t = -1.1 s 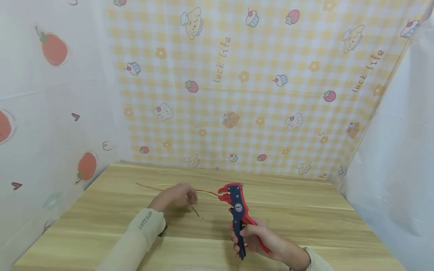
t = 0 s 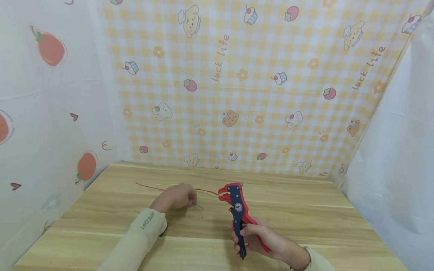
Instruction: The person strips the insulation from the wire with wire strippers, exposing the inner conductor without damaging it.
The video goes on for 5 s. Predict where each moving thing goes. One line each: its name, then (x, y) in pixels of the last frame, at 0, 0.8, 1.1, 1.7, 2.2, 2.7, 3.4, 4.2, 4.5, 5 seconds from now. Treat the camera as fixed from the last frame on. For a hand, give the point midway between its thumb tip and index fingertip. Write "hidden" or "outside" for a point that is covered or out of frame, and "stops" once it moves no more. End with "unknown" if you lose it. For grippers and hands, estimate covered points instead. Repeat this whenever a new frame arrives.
red and blue wire stripper: (239, 213) (241, 212) (241, 212) (241, 211) (242, 211) (242, 211) (246, 208) stops
short black wire: (194, 204) (200, 199) (202, 198) (207, 194) (212, 193) (214, 193) stops
left hand: (189, 207) (199, 202) (202, 201) (207, 197) (211, 196) (213, 196) (216, 197) stops
right hand: (232, 231) (235, 231) (235, 231) (234, 229) (235, 229) (235, 228) (238, 225) (240, 227) stops

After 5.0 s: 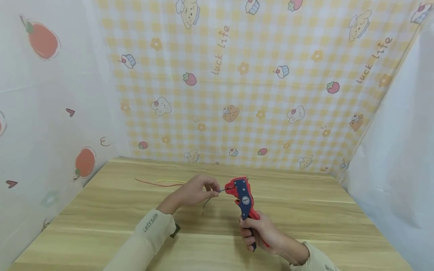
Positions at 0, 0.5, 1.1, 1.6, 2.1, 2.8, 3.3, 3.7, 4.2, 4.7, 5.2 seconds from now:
red and blue wire stripper: (247, 207) (246, 204) (245, 203) (242, 204) (246, 202) (261, 195) (257, 198) (255, 199) (253, 200) stops
short black wire: (216, 193) (216, 192) (214, 191) (213, 190) (205, 189) (195, 189) (197, 192) (197, 192) (199, 193) stops
right hand: (240, 227) (238, 224) (237, 222) (235, 222) (241, 220) (252, 211) (247, 213) (246, 213) stops

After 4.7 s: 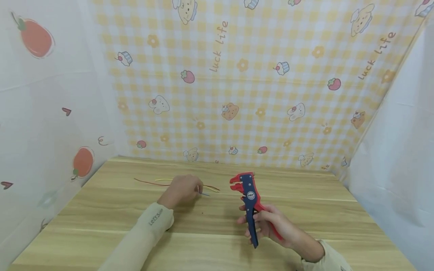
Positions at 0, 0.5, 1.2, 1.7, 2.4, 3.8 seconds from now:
right hand: (244, 215) (244, 216) (244, 215) (246, 212) (248, 207) (245, 208)

